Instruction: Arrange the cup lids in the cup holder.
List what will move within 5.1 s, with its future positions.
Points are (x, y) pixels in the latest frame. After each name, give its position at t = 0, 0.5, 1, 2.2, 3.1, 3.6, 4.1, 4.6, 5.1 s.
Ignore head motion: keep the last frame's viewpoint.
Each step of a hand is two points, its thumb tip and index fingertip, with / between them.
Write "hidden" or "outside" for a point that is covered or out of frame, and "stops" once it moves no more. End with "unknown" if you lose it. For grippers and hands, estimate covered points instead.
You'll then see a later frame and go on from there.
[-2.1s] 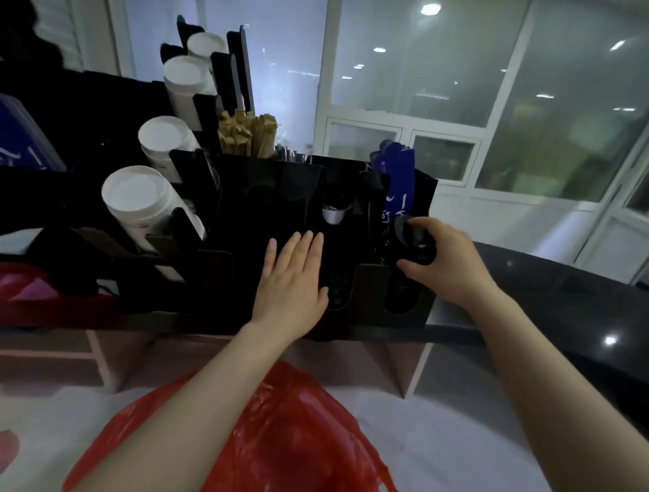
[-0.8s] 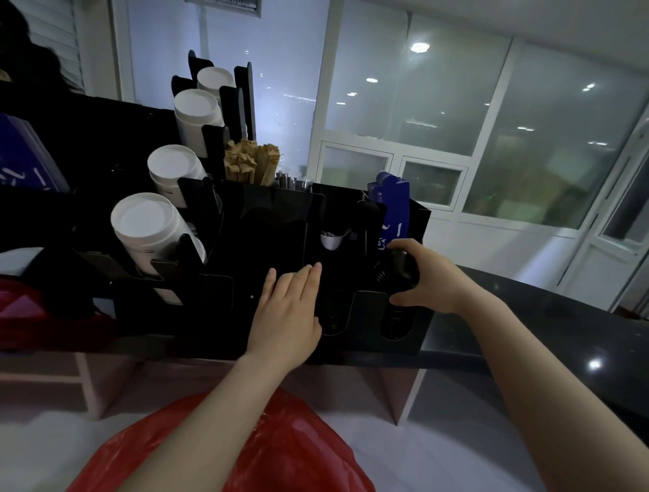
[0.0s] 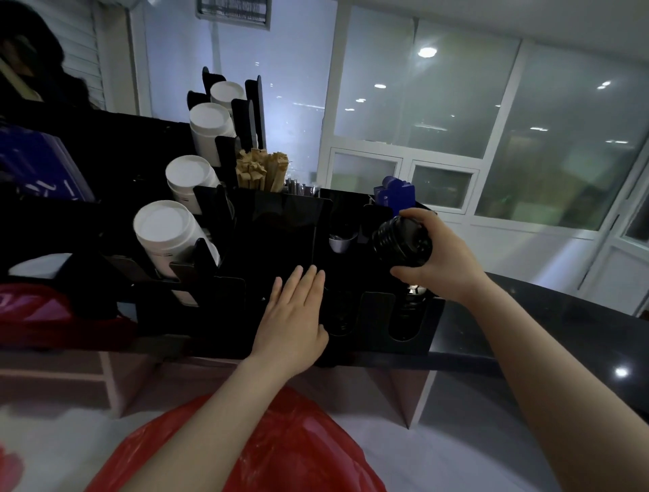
stack of black cup lids: (402, 242) (264, 253) (260, 296) (264, 306) stops
stack of black cup lids: (409, 301) (409, 301) (409, 301) (409, 301) (409, 301) (409, 301) (409, 301) (403, 296) (409, 278)
left hand: (322, 315)/(319, 260) (228, 345)/(224, 287) (206, 361)/(204, 302) (213, 369)/(214, 310) (328, 330)/(332, 287) (331, 324)/(333, 283) stops
right hand: (392, 270)/(400, 212) (262, 284)/(260, 223) (253, 318)/(259, 273) (264, 330)/(268, 288) (401, 317)/(401, 272) (408, 306)/(405, 278) (398, 322)/(395, 265) (397, 323)/(383, 266) (401, 309)/(394, 252)

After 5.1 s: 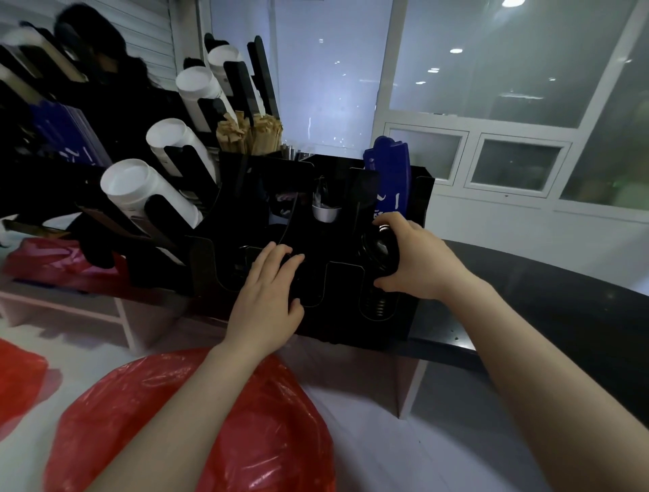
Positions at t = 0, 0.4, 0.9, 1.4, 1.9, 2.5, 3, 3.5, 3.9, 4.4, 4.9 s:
stack of black cup lids: (380, 250) (385, 220) (243, 270) (65, 289) outside (2, 240) (21, 224) (15, 225) (0, 223) (44, 208) (93, 211)
left hand: (297, 292)/(300, 248) (298, 293)/(301, 250) (247, 272)/(253, 254) (77, 287)/(91, 264) outside/(14, 271) outside/(19, 234) (23, 228)/(41, 207) (13, 228)/(25, 203) (14, 231)/(23, 204) (20, 192)/(21, 171) (64, 217)/(79, 194)
right hand: (375, 285)/(373, 221) (371, 253)/(392, 188) (244, 310)/(252, 226) (62, 337)/(61, 243) outside (24, 264)/(22, 230) (19, 258)/(29, 204) (12, 252)/(42, 202) outside/(3, 195) (53, 230)/(65, 186) (107, 240)/(106, 204)

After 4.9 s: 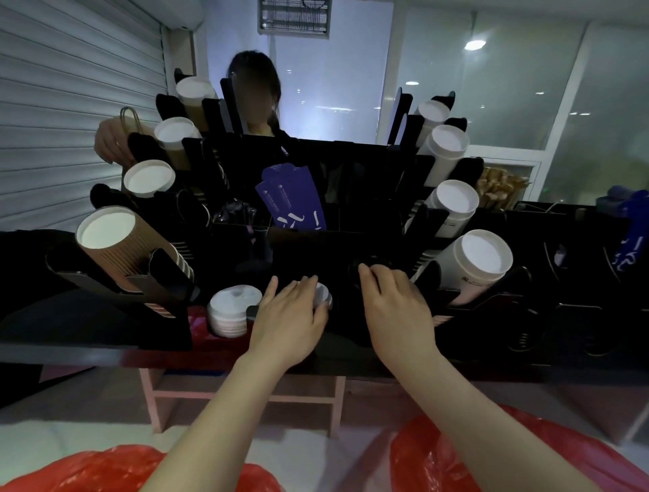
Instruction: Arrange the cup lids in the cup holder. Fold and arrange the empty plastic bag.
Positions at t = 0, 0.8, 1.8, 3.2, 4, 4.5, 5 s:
stack of black cup lids: (363, 284) (368, 302) hidden hidden hidden hidden hidden
red plastic bag: (487, 456) (487, 456) (487, 456) outside outside outside outside
left hand: (323, 295)/(314, 264) (332, 300)/(323, 283) (370, 371)/(361, 303) outside outside outside outside
right hand: (382, 315)/(374, 274) (362, 356)/(349, 298) (378, 353)/(371, 295) outside outside outside outside

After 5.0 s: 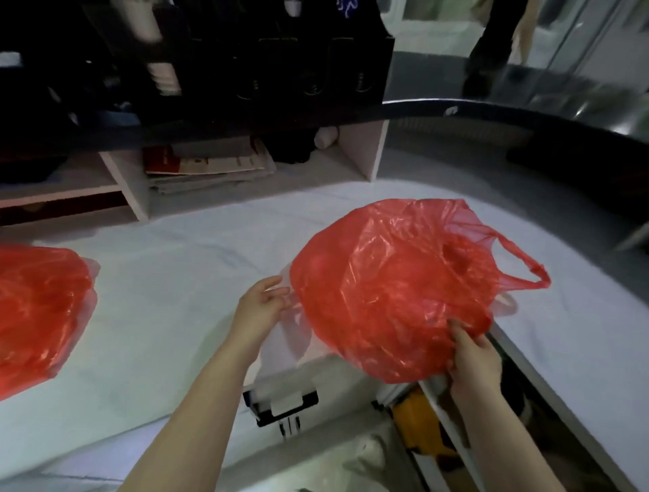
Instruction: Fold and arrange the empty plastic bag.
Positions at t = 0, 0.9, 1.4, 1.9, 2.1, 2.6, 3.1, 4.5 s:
red plastic bag: (398, 284) (469, 261) (502, 250) (521, 252) (526, 252) (539, 252) (541, 258) (515, 249)
left hand: (291, 301)/(282, 279) (415, 265)/(424, 267) (388, 227)/(385, 234) (453, 255)/(448, 252) (451, 231)/(445, 234) (418, 234)/(423, 230) (437, 245)/(444, 241) (407, 264)/(411, 261)
right hand: (451, 316)/(449, 320) (576, 281)/(575, 277) outside outside outside/(647, 331) outside outside (588, 311)/(595, 291)

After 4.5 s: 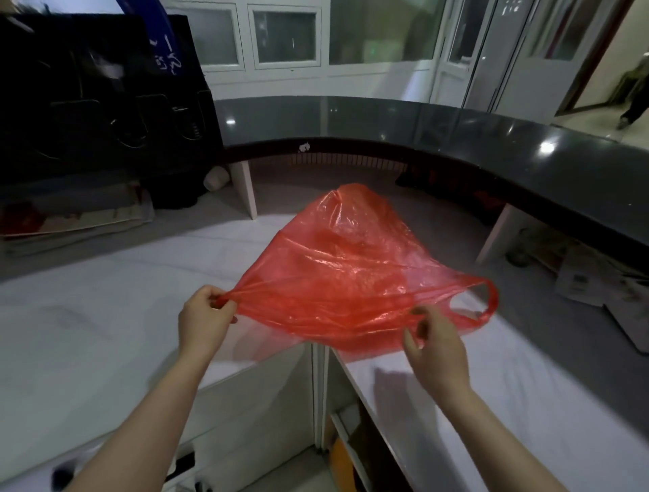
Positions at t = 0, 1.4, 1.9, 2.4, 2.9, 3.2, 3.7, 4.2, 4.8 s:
red plastic bag: (347, 276) (287, 290) (301, 286) (301, 306) (343, 302) (312, 295) (316, 304) (329, 313) (323, 318)
left hand: (231, 305)/(230, 302) (155, 343)/(166, 332) (181, 339)/(214, 313) (200, 306)/(217, 297) (305, 302)/(307, 274) (269, 290)/(263, 265) (247, 242)/(255, 239) (307, 277)/(311, 279) (289, 260)/(290, 260)
right hand: (405, 332)/(407, 311) (382, 327)/(405, 299) (325, 296)/(328, 242) (315, 328)/(301, 308) (352, 273)/(346, 243) (337, 272)/(337, 255) (383, 241)/(390, 227) (389, 242)/(379, 250) (372, 264)/(375, 258)

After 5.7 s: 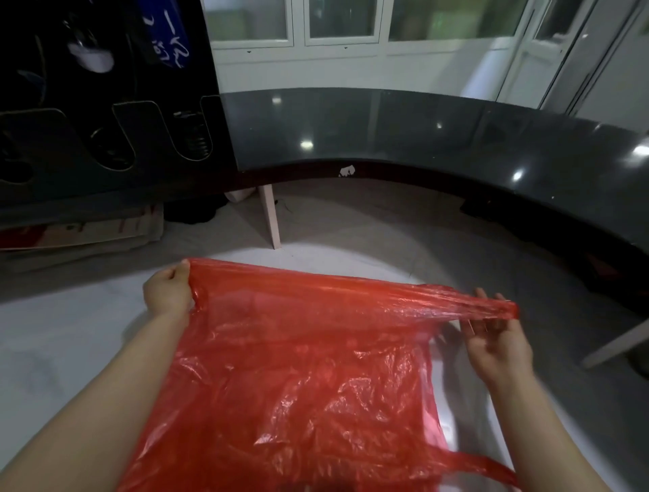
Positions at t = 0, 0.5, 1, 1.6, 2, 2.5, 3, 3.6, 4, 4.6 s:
red plastic bag: (299, 385) (287, 381) (285, 375) (273, 373) (285, 377) (284, 379) (309, 366) (301, 364) (313, 382) (316, 390)
left hand: (183, 260)/(192, 270) (166, 250)/(173, 263) (190, 242)/(196, 263) (150, 256)/(157, 275) (162, 269)/(179, 290) (188, 295)/(189, 294) (206, 309)/(203, 291) (205, 427)/(197, 358) (200, 460)/(191, 373) (159, 411)/(177, 421)
right hand: (495, 302)/(496, 293) (479, 315)/(480, 309) (322, 293)/(330, 269) (378, 309)/(389, 314) (409, 296)/(409, 295) (336, 314)/(340, 281) (361, 304)/(371, 276) (360, 422)/(395, 366) (443, 463)/(481, 439) outside/(543, 491)

